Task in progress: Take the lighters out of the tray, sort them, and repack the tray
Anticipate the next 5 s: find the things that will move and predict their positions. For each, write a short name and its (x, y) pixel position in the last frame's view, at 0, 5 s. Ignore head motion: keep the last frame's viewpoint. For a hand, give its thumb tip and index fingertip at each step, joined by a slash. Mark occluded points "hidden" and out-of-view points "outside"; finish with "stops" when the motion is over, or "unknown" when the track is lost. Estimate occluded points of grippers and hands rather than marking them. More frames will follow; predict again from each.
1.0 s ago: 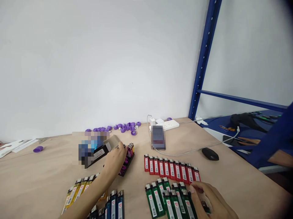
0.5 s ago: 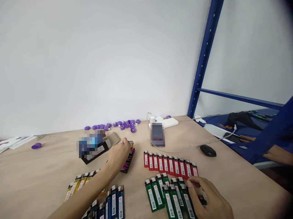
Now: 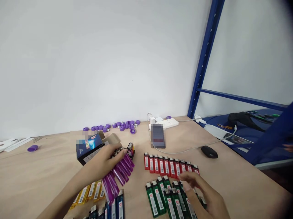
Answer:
bunch of purple lighters: (117, 175) (207, 188)
right hand: (180, 178)/(175, 176) (206, 185)/(197, 171)

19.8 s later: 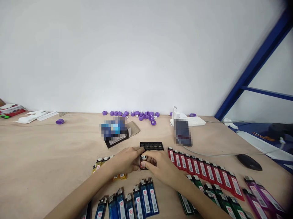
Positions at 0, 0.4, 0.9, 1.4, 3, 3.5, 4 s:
red lighter: hidden hidden hidden hidden (166, 178) (169, 180) (167, 172)
left hand: (138, 168)/(144, 158) (140, 169)/(144, 159) (136, 167)/(146, 151) (133, 167)/(143, 148) unknown
right hand: (143, 162)/(145, 167) (145, 164)/(142, 163) (197, 169)/(188, 148) (244, 191)/(215, 157) (165, 168)/(163, 161) (164, 177)/(167, 182) (161, 164)/(164, 165)

